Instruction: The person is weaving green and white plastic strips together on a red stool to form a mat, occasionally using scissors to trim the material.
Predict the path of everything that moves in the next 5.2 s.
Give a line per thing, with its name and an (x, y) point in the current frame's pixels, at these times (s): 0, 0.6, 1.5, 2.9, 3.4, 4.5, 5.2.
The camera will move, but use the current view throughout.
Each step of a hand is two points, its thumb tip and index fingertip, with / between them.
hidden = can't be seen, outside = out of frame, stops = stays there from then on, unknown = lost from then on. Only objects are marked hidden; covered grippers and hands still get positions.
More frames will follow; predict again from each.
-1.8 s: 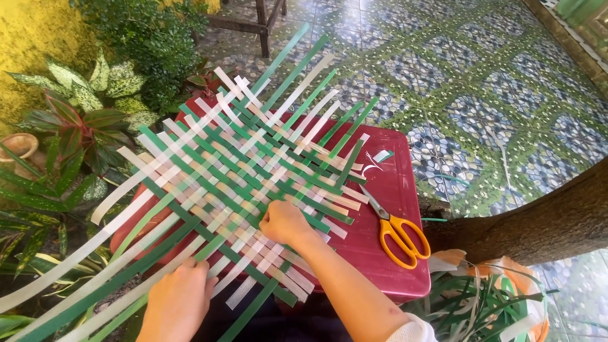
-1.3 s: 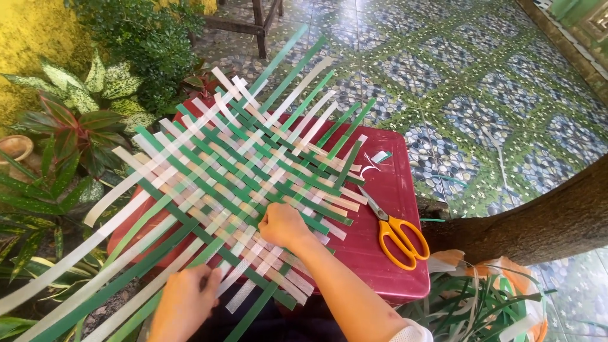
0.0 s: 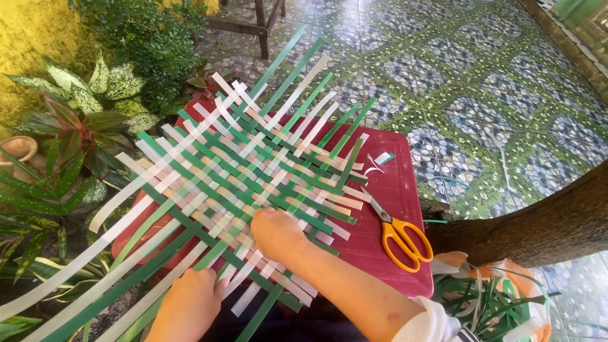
left hand: (224, 282)/(208, 300) (248, 260)/(255, 232) (249, 259)/(255, 233) (236, 270)/(257, 235) (230, 278)/(257, 235) (227, 270)/(257, 232) (227, 273)/(248, 240)
right hand: (270, 234)/(266, 230) (260, 237)/(264, 238) (279, 227)/(278, 232) (275, 226)/(282, 233) (271, 229)/(273, 239) (274, 226)/(276, 236) (263, 246)/(263, 240)

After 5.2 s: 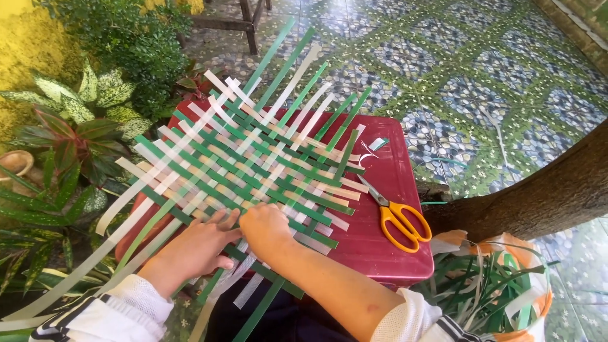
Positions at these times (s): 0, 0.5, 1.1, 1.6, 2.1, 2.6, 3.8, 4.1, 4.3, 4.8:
orange-handled scissors: (395, 215) (395, 215) (395, 215) (390, 209) (361, 237) (286, 281) (271, 276) (277, 274) stops
left hand: (229, 268)/(246, 234) (232, 268)/(244, 240) (229, 269)/(252, 227) (225, 268)/(253, 226) (244, 222)/(253, 209) (222, 220)/(259, 205) (221, 222)/(257, 206) (258, 229)/(257, 208) (254, 230)/(254, 211) (256, 231)/(246, 226)
right hand: (262, 239)/(261, 234) (254, 231)/(257, 226) (380, 189)/(381, 187) (392, 223)/(400, 221) (377, 235)/(339, 253) (291, 258)/(266, 308) (251, 262)/(247, 300) (258, 261)/(263, 306) (261, 262)/(265, 308) (269, 257)/(267, 301)

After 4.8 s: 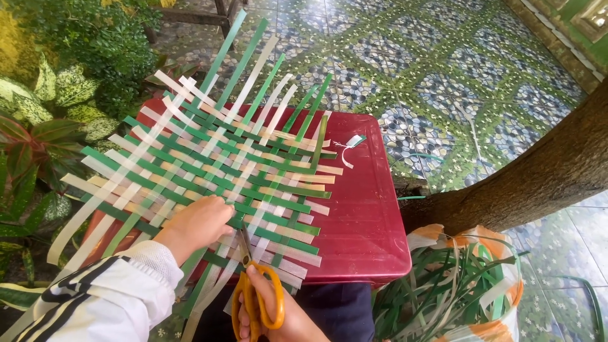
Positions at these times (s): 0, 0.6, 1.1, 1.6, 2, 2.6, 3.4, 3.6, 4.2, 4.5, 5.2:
left hand: (232, 234)/(220, 230) (231, 232)/(217, 233) (233, 230)/(217, 231) (233, 224)/(227, 213) (224, 241)/(231, 211) (233, 228)/(225, 223) (232, 237)/(234, 208) (232, 237)/(232, 207) (231, 237)/(233, 211) (231, 238)/(232, 215) (233, 240)/(228, 223)
right hand: (243, 262)/(241, 309) (233, 272)/(247, 317) (236, 274)/(251, 323) (237, 273)/(249, 321) (237, 276)/(248, 324) (237, 268)/(244, 315) (240, 274)/(254, 332) (237, 277)/(251, 335) (241, 265)/(250, 318) (245, 271)/(250, 300) (255, 257)/(261, 300)

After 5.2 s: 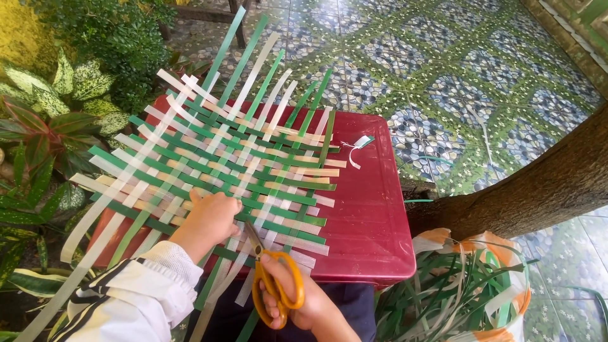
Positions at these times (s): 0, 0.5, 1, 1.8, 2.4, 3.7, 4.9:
orange-handled scissors: (270, 271) (265, 270) (268, 269) (266, 271) (394, 216) (374, 194) (374, 194)
left hand: (239, 233)/(235, 217) (238, 231)/(239, 202) (238, 226)/(239, 204) (239, 221)/(237, 206) (238, 220)/(236, 208) (209, 320)/(217, 310) (190, 289)/(195, 299)
right hand: (261, 250)/(266, 293) (265, 244)/(250, 286) (266, 246)/(255, 289) (263, 248)/(252, 290) (384, 224)/(400, 236) (250, 205)/(246, 181) (236, 212)/(235, 187)

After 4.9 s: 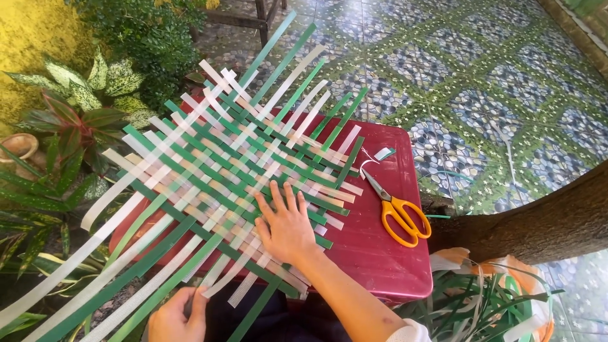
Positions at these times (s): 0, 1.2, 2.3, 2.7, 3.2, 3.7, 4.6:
left hand: (205, 290)/(209, 300) (207, 289)/(212, 306) (203, 282)/(207, 307) (195, 316)/(183, 312) (199, 300)/(199, 317) (200, 293)/(206, 304) (211, 278)/(212, 288)
right hand: (255, 218)/(255, 192) (250, 219)/(258, 191) (245, 227)/(250, 200) (246, 231)/(249, 209) (244, 232)/(256, 197) (239, 233)/(269, 189) (239, 233)/(269, 189)

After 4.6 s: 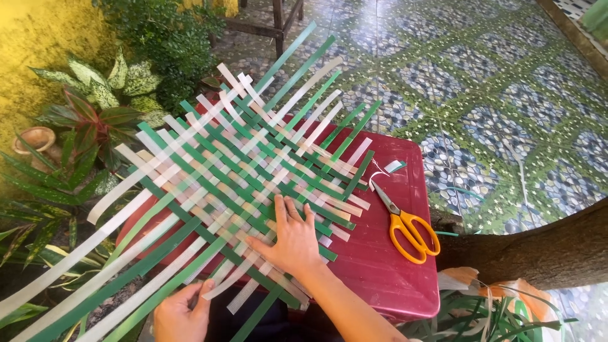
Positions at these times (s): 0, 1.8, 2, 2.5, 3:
right hand: (246, 237)/(278, 194) (248, 238)/(266, 204) (246, 241)/(267, 202) (244, 241)/(268, 202) (244, 242)/(272, 200)

